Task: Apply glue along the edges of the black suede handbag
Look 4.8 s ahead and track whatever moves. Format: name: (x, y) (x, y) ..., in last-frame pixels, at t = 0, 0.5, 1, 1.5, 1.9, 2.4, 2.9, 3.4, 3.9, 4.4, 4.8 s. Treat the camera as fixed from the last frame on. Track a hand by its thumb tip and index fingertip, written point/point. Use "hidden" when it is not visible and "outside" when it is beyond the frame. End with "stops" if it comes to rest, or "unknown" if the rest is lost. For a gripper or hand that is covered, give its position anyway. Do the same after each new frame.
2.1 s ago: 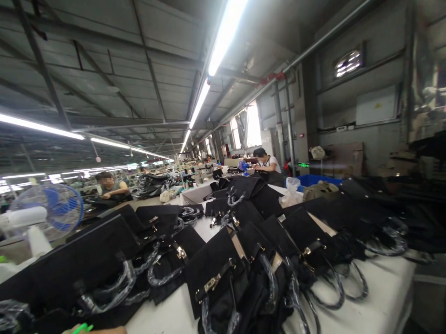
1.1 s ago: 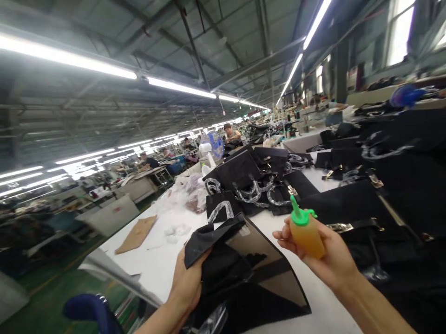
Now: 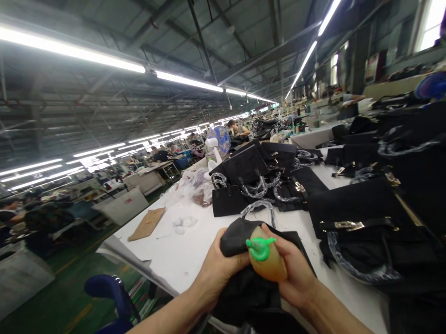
black suede handbag: (249, 283) (259, 280) (249, 288) (251, 307) (250, 307) (250, 328) (253, 333) outside stops
amber glue bottle with green nozzle: (267, 260) (340, 252) outside outside outside outside (355, 304) (350, 304) (345, 295) (345, 297) (350, 304)
left hand: (257, 252)/(243, 231) (259, 248)/(258, 244) (257, 239)/(255, 225) (257, 258)/(258, 258) (256, 256)/(262, 254) (274, 265)/(271, 264) (281, 266)/(275, 264) stops
right hand: (260, 229)/(245, 241) (334, 223)/(318, 225) (392, 286)/(357, 288) (405, 321)/(380, 333) (410, 324)/(387, 327) (371, 330)/(380, 322) (351, 297)/(351, 290) (344, 294)/(344, 290) (340, 290)/(339, 288) (339, 291)/(336, 286) (348, 299)/(345, 296)

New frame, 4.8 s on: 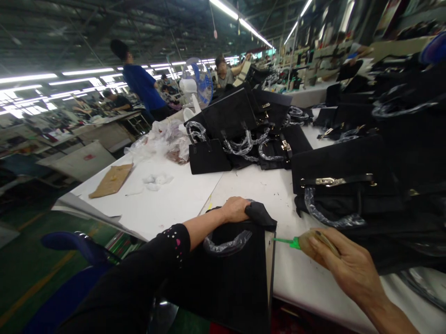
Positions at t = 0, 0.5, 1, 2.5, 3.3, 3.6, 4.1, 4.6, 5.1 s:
black suede handbag: (227, 271) (228, 272) (227, 271) (225, 268) (228, 248) (229, 239) (236, 240) stops
amber glue bottle with green nozzle: (314, 245) (311, 253) (315, 269) (313, 294) (316, 282) (318, 260) (315, 251) (311, 257) (312, 254)
right hand: (314, 242)/(309, 238) (309, 244)/(306, 246) (313, 259)/(308, 263) (312, 285)/(304, 281) (317, 280)/(307, 273) (320, 261)/(312, 250) (314, 250)/(309, 240) (310, 256)/(305, 248) (312, 254)/(304, 246)

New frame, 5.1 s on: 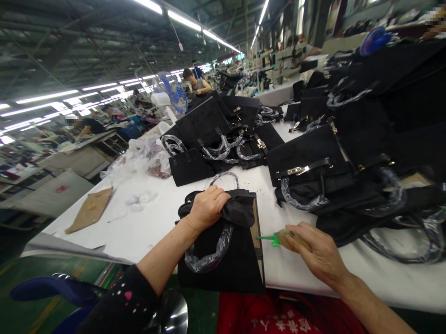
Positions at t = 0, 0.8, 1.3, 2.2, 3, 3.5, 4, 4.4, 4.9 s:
black suede handbag: (223, 244) (223, 245) (223, 244) (222, 244) (220, 219) (220, 234) (219, 237) (218, 237) (218, 240)
amber glue bottle with green nozzle: (291, 239) (293, 244) (295, 249) (297, 260) (293, 243) (286, 238) stops
left hand: (226, 199)/(228, 200) (228, 200)/(230, 201) (228, 201)/(231, 201) (227, 201)/(231, 201) (216, 205)/(220, 204) (212, 222)/(218, 222) (212, 223)/(216, 224) stops
right hand: (291, 239)/(285, 234) (289, 240)/(292, 249) (292, 244)/(292, 253) (294, 255)/(290, 259) (291, 240)/(286, 239) (284, 230)/(280, 233) (286, 226)/(284, 233) (285, 228)/(286, 236) (284, 227)/(283, 231)

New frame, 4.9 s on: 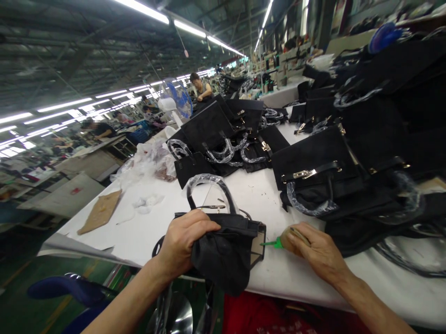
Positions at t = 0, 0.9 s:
black suede handbag: (222, 246) (217, 265)
amber glue bottle with green nozzle: (293, 241) (294, 253)
left hand: (214, 231)/(219, 231) (205, 268)/(211, 255)
right hand: (291, 232)/(289, 236) (291, 246)/(293, 257)

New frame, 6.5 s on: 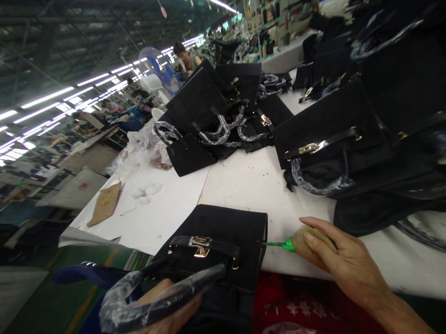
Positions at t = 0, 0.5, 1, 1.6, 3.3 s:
black suede handbag: hidden hidden (213, 259) (216, 266) (212, 268)
amber glue bottle with green nozzle: (310, 244) (302, 263) (305, 256) (306, 283) (308, 284)
right hand: (308, 234)/(299, 223) (303, 253)/(291, 242) (303, 250)/(293, 239) (305, 269)/(290, 255) (312, 285)/(291, 267)

